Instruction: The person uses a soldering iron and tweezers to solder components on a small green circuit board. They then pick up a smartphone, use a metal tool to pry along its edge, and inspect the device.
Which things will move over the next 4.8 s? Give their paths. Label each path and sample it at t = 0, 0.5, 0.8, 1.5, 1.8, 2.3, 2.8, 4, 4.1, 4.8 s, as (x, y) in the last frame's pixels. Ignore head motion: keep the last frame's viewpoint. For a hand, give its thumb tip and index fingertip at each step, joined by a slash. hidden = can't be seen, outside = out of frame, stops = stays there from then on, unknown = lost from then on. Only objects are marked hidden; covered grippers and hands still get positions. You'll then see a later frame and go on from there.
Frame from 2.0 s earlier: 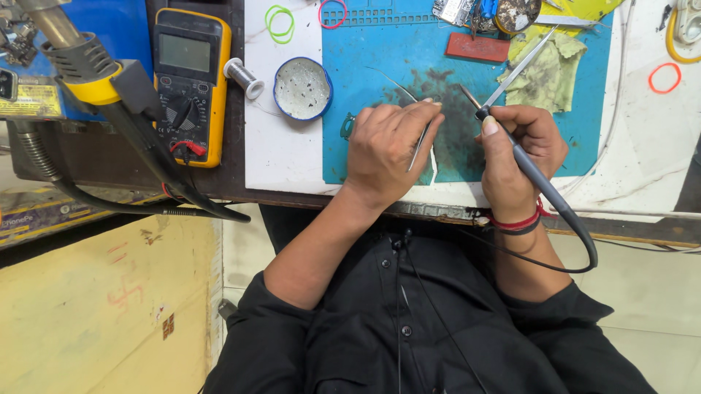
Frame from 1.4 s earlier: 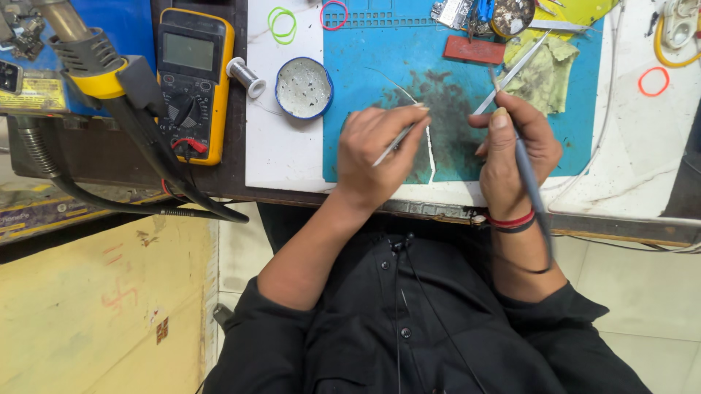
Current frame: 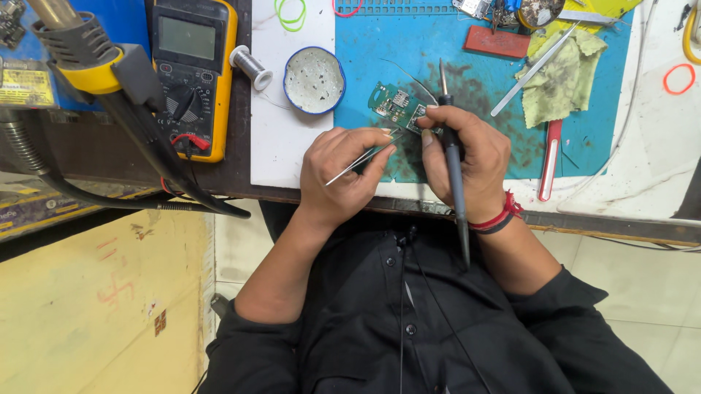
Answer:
grey soldering iron: (453, 170) (449, 173) (450, 173) (446, 179) (435, 179) (457, 176) (464, 178) (469, 169) (469, 169) (485, 174)
metal tweezers: (353, 165) (352, 164) (352, 164) (351, 167) (344, 167) (337, 185) (352, 178) (358, 162) (358, 162) (345, 165)
left hand: (389, 148)/(384, 142) (388, 150)/(381, 142) (387, 150)/(380, 143) (387, 150)/(380, 145) (382, 149)/(374, 142) (370, 162)/(363, 149) (372, 164)/(366, 155) (393, 145)/(390, 135) (393, 145)/(390, 135) (384, 148)/(381, 141)
right hand: (431, 132)/(433, 109) (425, 138)/(422, 120) (425, 137)/(424, 118) (421, 141)/(415, 124) (417, 150)/(406, 130) (436, 139)/(431, 121) (437, 140)/(440, 120) (440, 133)/(447, 111) (440, 133)/(447, 112) (462, 157)/(468, 132)

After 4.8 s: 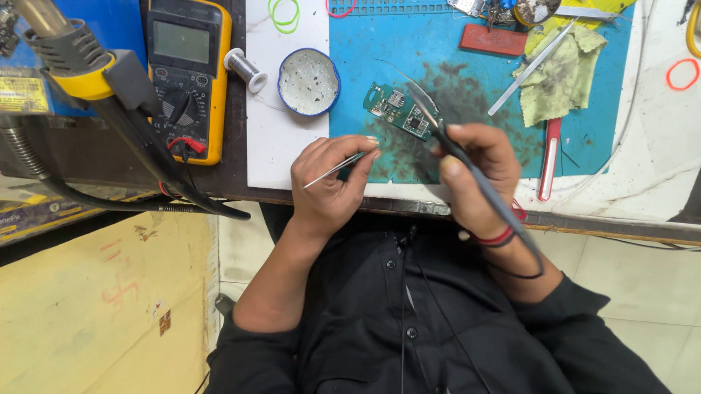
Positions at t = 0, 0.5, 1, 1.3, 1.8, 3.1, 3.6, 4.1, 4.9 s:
grey soldering iron: (478, 177) (556, 62) (481, 193) (472, 197) stops
right hand: (454, 160)/(459, 134) (590, 77)/(562, 66) (428, 162)/(435, 147) (415, 163)/(423, 156) (411, 164)/(419, 157) stops

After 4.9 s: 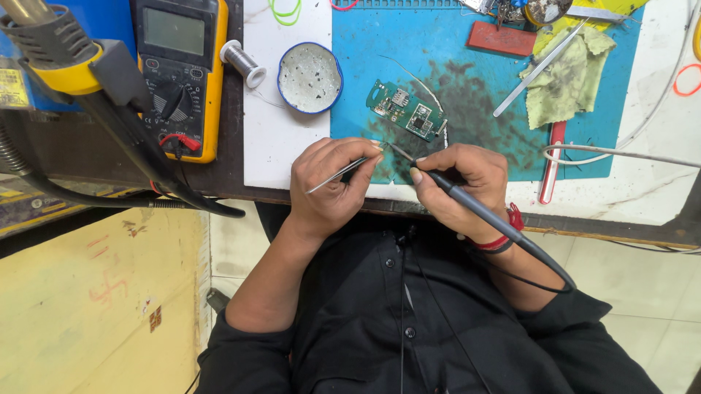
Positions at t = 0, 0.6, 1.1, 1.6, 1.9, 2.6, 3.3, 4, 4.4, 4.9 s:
grey soldering iron: (476, 207) (473, 208) (461, 196) (414, 209) (410, 206) (418, 201) outside outside outside outside
metal tweezers: (337, 175) (337, 173) (341, 164) (339, 164) (303, 160) (255, 198) (249, 277) (312, 212) (442, 112) (495, 56)
left hand: (378, 156)/(373, 153) (377, 157)/(372, 152) (378, 157)/(371, 147) (370, 171)/(364, 158) (344, 161)/(334, 146) (289, 197)/(276, 183) (257, 284)/(250, 278) (312, 220)/(316, 215) (344, 183)/(338, 167) outside
right hand: (417, 170)/(426, 164) (418, 171)/(426, 165) (418, 170)/(422, 152) (375, 211)/(385, 163) (372, 216)/(381, 169) (384, 198)/(398, 161) outside (303, 146)/(304, 121) (413, 143)/(411, 134) (423, 152)/(434, 126)

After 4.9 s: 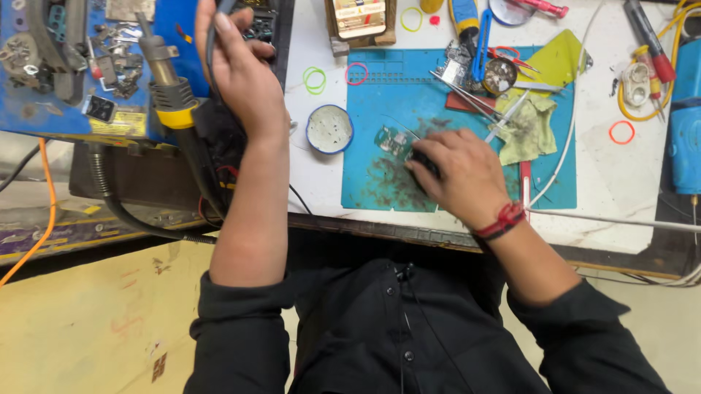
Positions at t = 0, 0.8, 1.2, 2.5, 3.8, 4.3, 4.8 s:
grey soldering iron: (222, 13) hidden hidden (207, 3) stops
small green circuit board: (400, 146) (390, 104) stops
light blue smartphone: hidden hidden hidden hidden hidden (386, 179) (409, 216)
black phone case: hidden hidden hidden hidden hidden (384, 179) (407, 218)
red-orange Aurora display box: hidden hidden hidden hidden hidden (478, 90) (511, 69)
left hand: (217, 18)/outside (315, 115)/(308, 101) (344, 150)/(342, 142) (360, 164)/(353, 148) (402, 181)/(416, 129) (341, 162)/(404, 140) (421, 227)/(425, 200)
right hand: (409, 164)/(416, 144) (383, 181)/(379, 166) (376, 174)/(375, 169) unknown

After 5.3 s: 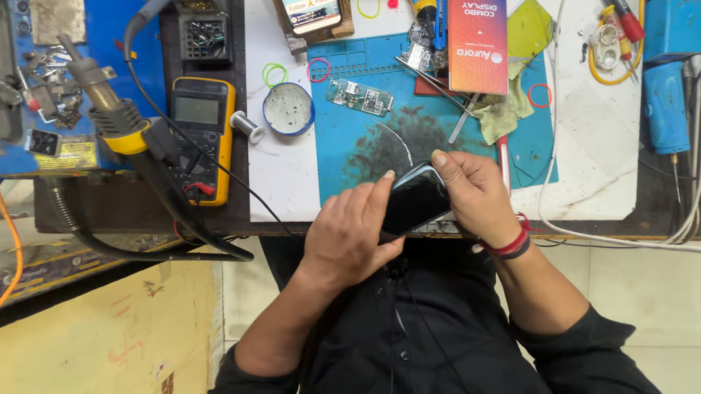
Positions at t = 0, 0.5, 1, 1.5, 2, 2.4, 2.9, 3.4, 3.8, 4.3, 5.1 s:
metal tweezers: (434, 84) (434, 84) (434, 84) (434, 84) (434, 84) (434, 84) (434, 84) (434, 84) (434, 84) (434, 84) (444, 98)
light blue smartphone: (403, 205) (414, 206) (367, 182) (329, 174) (369, 172) (359, 192) (364, 182) (362, 184) (371, 175) (377, 165) (393, 158)
black phone case: (403, 205) (415, 213) (418, 205) (581, 131) stops
left hand: (401, 238)/(387, 168) (412, 238)/(391, 163) (377, 202)/(366, 135) (268, 161)/(350, 123) (318, 156)/(365, 142) (295, 159)/(385, 179) (299, 154)/(385, 160) (299, 155)/(384, 168) (295, 155)/(379, 144) (365, 184)/(342, 145) (388, 168)/(392, 137)
right hand: (440, 158)/(432, 183) (442, 184)/(439, 153) (468, 195)/(480, 166) (639, 149)/(635, 130) (403, 218)/(399, 190) (403, 232)/(392, 212) (403, 222)/(394, 208) (397, 227)/(391, 209) (413, 211)/(405, 189) (428, 180)/(424, 169) (456, 110)/(462, 110)

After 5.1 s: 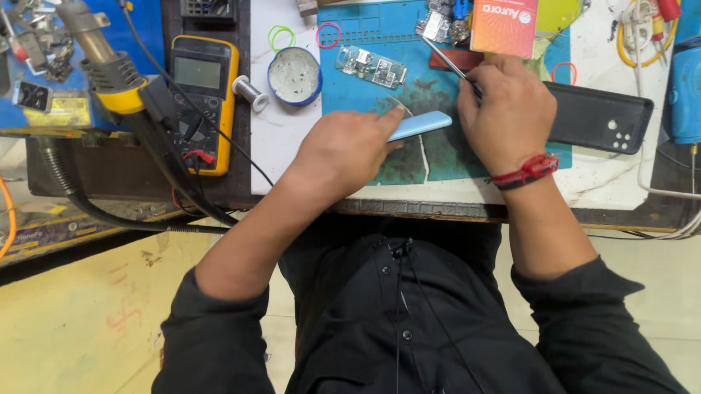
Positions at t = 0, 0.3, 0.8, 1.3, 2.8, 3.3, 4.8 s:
metal tweezers: (457, 70) (546, 89) (529, 154) (514, 150) (473, 157) (491, 130) (561, 42)
light blue smartphone: (400, 130) (390, 193) (412, 204) (409, 207) (405, 216) (420, 217) (389, 243)
left hand: (394, 141)/(400, 108) (367, 175)/(423, 164) (390, 194)/(447, 190) (389, 192)/(445, 199) (389, 186)/(427, 228) (394, 188)/(443, 221) (410, 242)/(433, 200)
right hand: (468, 84)/(475, 83) (490, 103)/(495, 79) (478, 176)/(490, 165) (468, 175)/(481, 166) (426, 178)/(432, 171) (464, 158)/(461, 156) (414, 223)/(436, 190)

